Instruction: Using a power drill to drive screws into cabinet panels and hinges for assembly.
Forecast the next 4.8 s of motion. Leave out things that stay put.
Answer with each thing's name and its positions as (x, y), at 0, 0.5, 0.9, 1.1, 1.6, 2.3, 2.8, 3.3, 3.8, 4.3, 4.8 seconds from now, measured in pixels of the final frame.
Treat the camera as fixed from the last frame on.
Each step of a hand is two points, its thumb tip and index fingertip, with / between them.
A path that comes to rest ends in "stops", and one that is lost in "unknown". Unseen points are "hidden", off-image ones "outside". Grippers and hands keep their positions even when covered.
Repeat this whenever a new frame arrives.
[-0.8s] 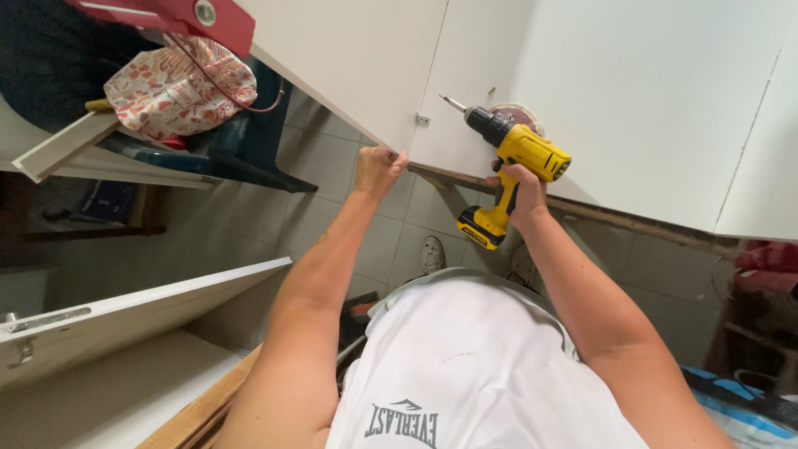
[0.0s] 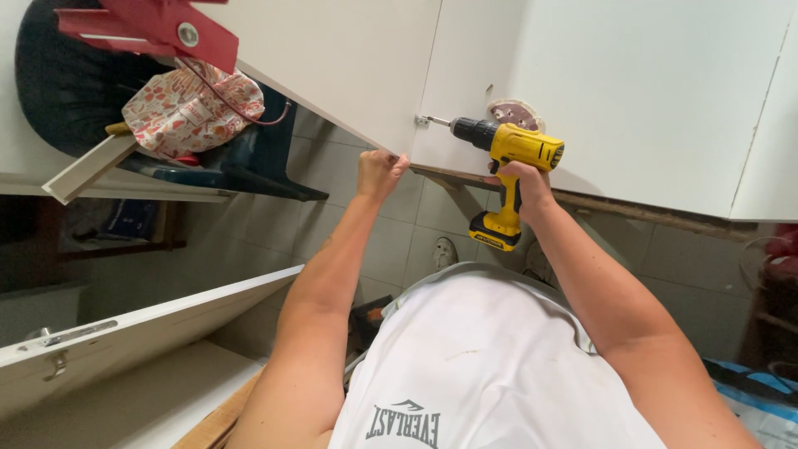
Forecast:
right hand: (497, 166)/(500, 160) (497, 167)/(498, 160) (496, 167)/(499, 159) (497, 167)/(499, 156) (497, 166)/(500, 157) (496, 166)/(500, 157) (494, 165)/(499, 156) (495, 158)/(501, 151) (487, 153)/(494, 152) stops

